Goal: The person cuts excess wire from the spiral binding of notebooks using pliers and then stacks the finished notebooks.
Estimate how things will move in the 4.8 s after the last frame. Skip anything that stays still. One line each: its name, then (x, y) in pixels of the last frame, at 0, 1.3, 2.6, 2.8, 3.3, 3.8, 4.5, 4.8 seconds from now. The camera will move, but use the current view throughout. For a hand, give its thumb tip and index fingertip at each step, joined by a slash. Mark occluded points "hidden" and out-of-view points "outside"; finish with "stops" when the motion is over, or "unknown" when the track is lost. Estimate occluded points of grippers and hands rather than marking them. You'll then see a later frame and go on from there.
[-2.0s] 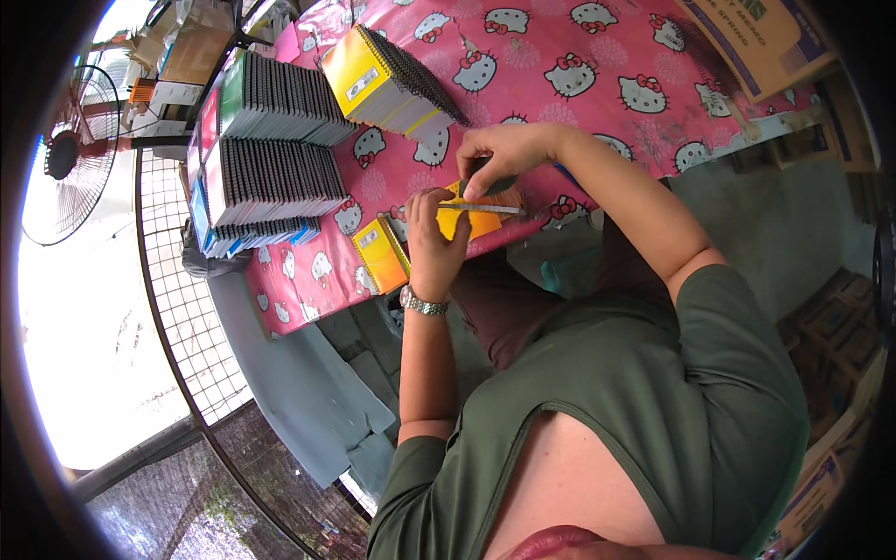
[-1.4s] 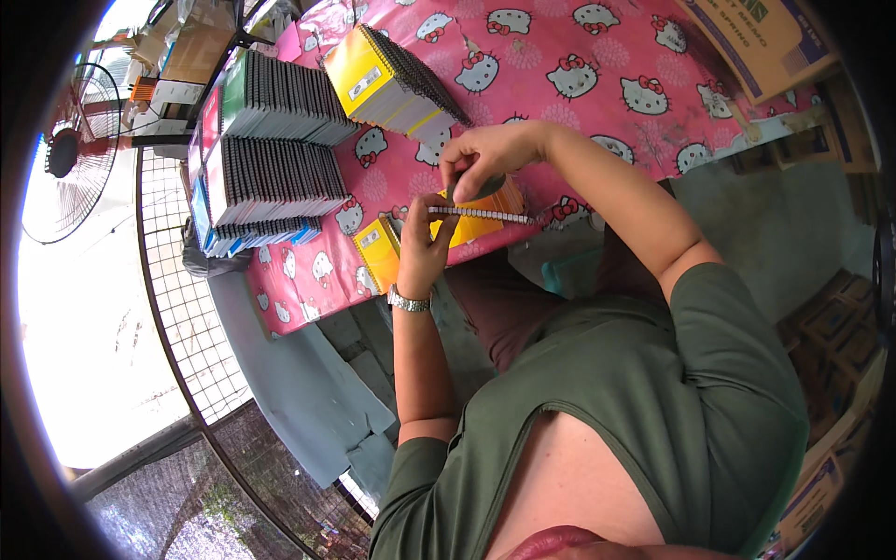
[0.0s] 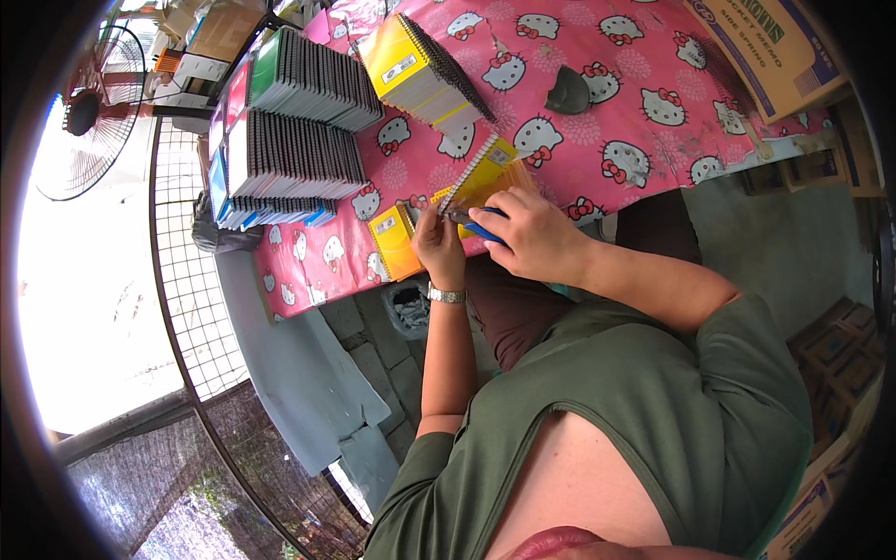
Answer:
blue-handled cutting pliers: (479, 224) (634, 150) stops
yellow pocket notebook: (480, 175) (408, 230) stops
yellow pocket notebook: hidden (475, 230) (511, 199) (519, 203) (518, 193) (512, 189) (503, 188) (498, 186)
left hand: (449, 213)/(443, 197) (479, 248)/(495, 239) (487, 220)/(500, 175) (493, 211)/(500, 160) (518, 224)/(522, 204) (511, 194)/(502, 178) (527, 198)/(519, 178) (523, 201)/(516, 184)
right hand: (491, 246)/(478, 215) (513, 229)/(521, 220) (658, 82)/(659, 80) (708, 72)/(709, 63) (618, 93)/(607, 74) (555, 179)/(541, 166) (542, 192)/(534, 169) (553, 106)/(546, 80)

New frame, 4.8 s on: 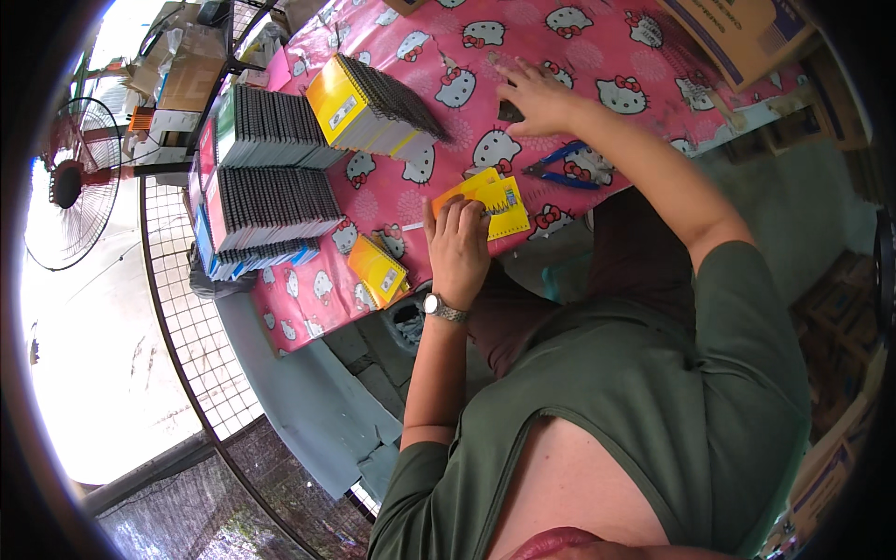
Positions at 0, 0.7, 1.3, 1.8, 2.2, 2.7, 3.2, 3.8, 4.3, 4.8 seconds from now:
blue-handled cutting pliers: (560, 167) (560, 167) (560, 167) (560, 167) (560, 167) (560, 167) (560, 167) (546, 185) (464, 248) (495, 210)
dark gray rubber pad: (512, 106) (479, 203) (461, 199) (443, 196) (481, 128) (512, 107) stops
yellow pocket notebook: (459, 210) (467, 218) (468, 215) (466, 213) (462, 203) (452, 216) (437, 215) (461, 180) (465, 182) (389, 223)
left hand: (486, 221)/(476, 205) (485, 224)/(459, 208) (474, 222)/(449, 208) (445, 225)/(436, 214) (435, 222)/(425, 212) (436, 219)/(428, 206) (437, 221)/(419, 207) (437, 220)/(428, 211) (437, 225)/(428, 211) (383, 264)/(374, 261)
right hand: (505, 116)/(494, 92) (496, 208)/(472, 199) (483, 208)/(458, 203) (458, 207)/(438, 204) (486, 158)/(475, 127) (449, 206)/(437, 189) (447, 210)/(436, 202) (564, 195)/(555, 158) (497, 257)/(467, 217) (522, 225)/(509, 176)

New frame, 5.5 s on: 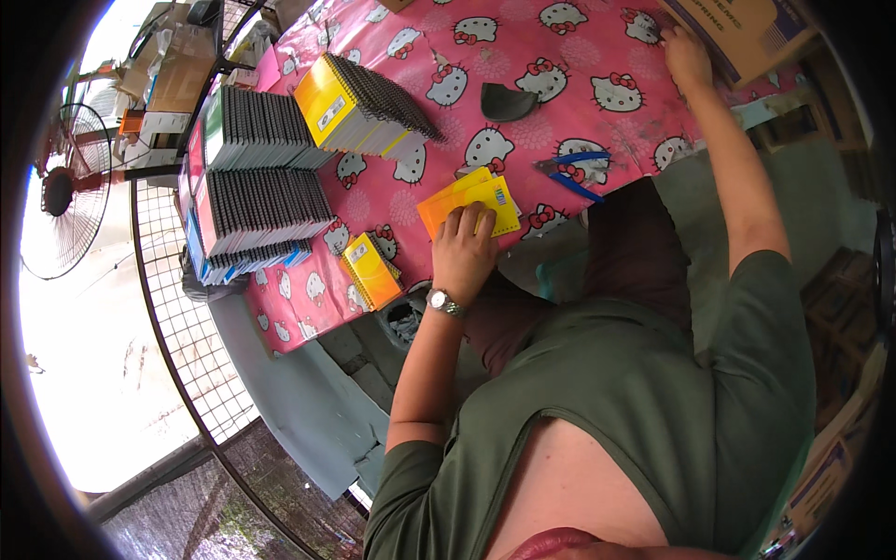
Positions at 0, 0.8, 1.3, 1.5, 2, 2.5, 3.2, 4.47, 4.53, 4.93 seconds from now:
blue-handled cutting pliers: (571, 172) (571, 172) (571, 172) (571, 172) (571, 172) (571, 172) (571, 172) (571, 172) (571, 172) (535, 192)
dark gray rubber pad: (507, 102) (507, 102) (507, 102) (495, 99) (491, 192) (486, 178) (472, 199) (451, 144) (455, 131) (521, 111)
yellow pocket notebook: (473, 209) (463, 202) (461, 204) (458, 208) (466, 211) (456, 212) (458, 214) (453, 197) (452, 196) (441, 199)
left hand: (494, 234)/(490, 211) (469, 198)/(461, 185) (481, 201)/(473, 187) (481, 203)/(473, 188) (483, 215)/(463, 200) (477, 216)/(458, 202) (479, 219)/(454, 200) (437, 209)/(419, 200) (433, 213)/(418, 204) (423, 216)/(414, 212)
right hand: (665, 39)/(664, 29) (501, 179)/(485, 175) (487, 193)/(477, 171) (481, 122)/(489, 102) (504, 196)/(479, 183) (493, 203)/(480, 192) (475, 204)/(468, 197) (447, 183)/(442, 163) (455, 159)/(454, 133) (563, 185)/(556, 145)

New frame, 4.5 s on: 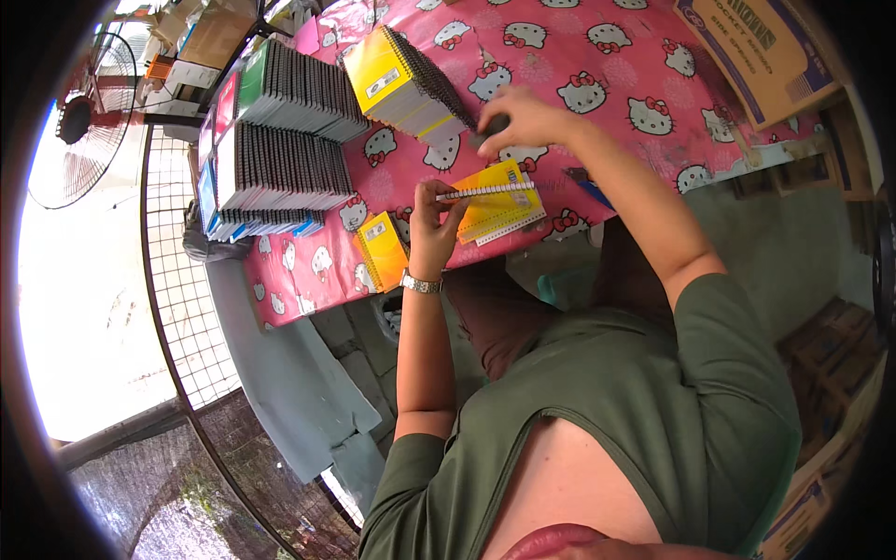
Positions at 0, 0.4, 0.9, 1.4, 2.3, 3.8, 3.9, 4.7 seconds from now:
blue-handled cutting pliers: (587, 183) (583, 186) (467, 244) (469, 251) (631, 179) stops
dark gray rubber pad: (494, 126) (561, 118) stops
yellow pocket notebook: (487, 186) (481, 184) (483, 180) (455, 196) (384, 244) stops
yellow pocket notebook: (498, 210) (498, 210) (498, 210) (498, 210) (484, 198) stops
left hand: (460, 203)/(447, 192) (450, 204)/(442, 198) (452, 208)/(446, 203) (432, 226)/(427, 211) (518, 221)/(521, 205) (495, 196)/(496, 184) stops
right hand: (490, 153)/(491, 129) (587, 195)/(587, 156) (494, 241)/(479, 205) (494, 251)/(481, 227) (709, 73)/(711, 64) (533, 186)/(506, 180) stops

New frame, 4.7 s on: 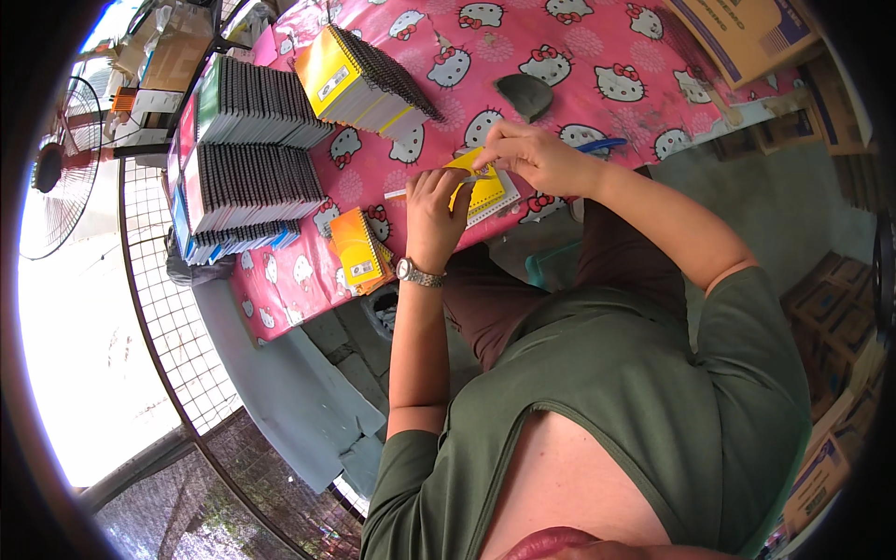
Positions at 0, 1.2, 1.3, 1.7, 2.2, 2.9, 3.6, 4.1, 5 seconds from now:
blue-handled cutting pliers: (596, 147) (596, 147) (596, 147) (596, 147) (596, 147) (596, 147) (596, 147) (498, 196) (406, 233)
dark gray rubber pad: (525, 95) (513, 120) (471, 150) (489, 158) (483, 172) (470, 165) (509, 95) stops
yellow pocket notebook: (451, 183) (451, 192) (451, 199) (457, 186) (460, 186) (469, 187) (458, 166) (431, 159) (444, 159)
left hand: (465, 186)/(465, 175) (454, 199)/(444, 183) (454, 205)/(439, 188) (472, 194)/(452, 182) (464, 198)/(453, 182) (452, 192)/(440, 181) (429, 187)/(423, 180) (414, 186)/(413, 192) (416, 201)/(410, 189)
right hand: (502, 162)/(475, 166) (521, 130)/(504, 117) (491, 167)/(470, 155) (484, 171)/(469, 176) (479, 175)/(474, 176) (465, 177)/(457, 169) (505, 120)/(501, 76) (524, 194)/(517, 163) (443, 221)/(435, 190)

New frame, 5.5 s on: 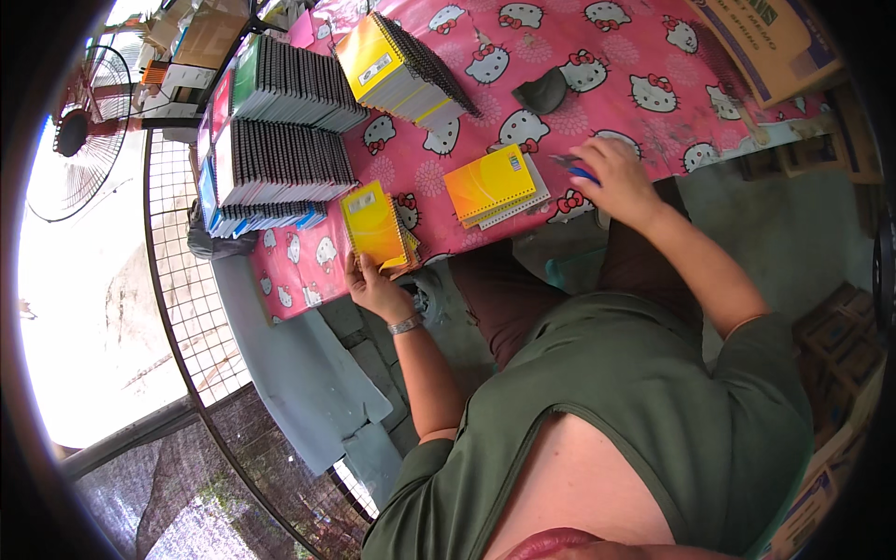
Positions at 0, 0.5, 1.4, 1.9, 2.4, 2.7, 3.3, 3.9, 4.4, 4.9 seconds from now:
blue-handled cutting pliers: (577, 168) (614, 161) (614, 161) (614, 161) (614, 161) (614, 161) (614, 161) (614, 161) (614, 161) (502, 216)
dark gray rubber pad: (540, 92) (540, 92) (540, 92) (540, 92) (503, 137) (527, 169) (513, 175) (497, 164) (565, 98) (559, 97)
yellow pocket notebook: (489, 182) (488, 183) (481, 174) (483, 174) (477, 181) (490, 181) (494, 186) (502, 182) (495, 162) (491, 170)
left hand: (366, 253)/(361, 246) (499, 211)/(493, 193) (493, 176)/(488, 163) (506, 176)/(499, 158) (491, 186)/(479, 173) (506, 193)/(490, 177) (502, 193)/(482, 173) (479, 184)/(472, 172) (459, 186)/(451, 177) (457, 190)/(454, 185)
right hand: (574, 180)/(573, 153) (709, 61)/(713, 50) (515, 166)/(502, 156) (512, 167)/(509, 144) (514, 144)/(501, 130) (540, 165)/(511, 163) (519, 180)/(493, 172) (500, 168)/(477, 167) (558, 113)/(555, 73) (520, 229)/(511, 190)

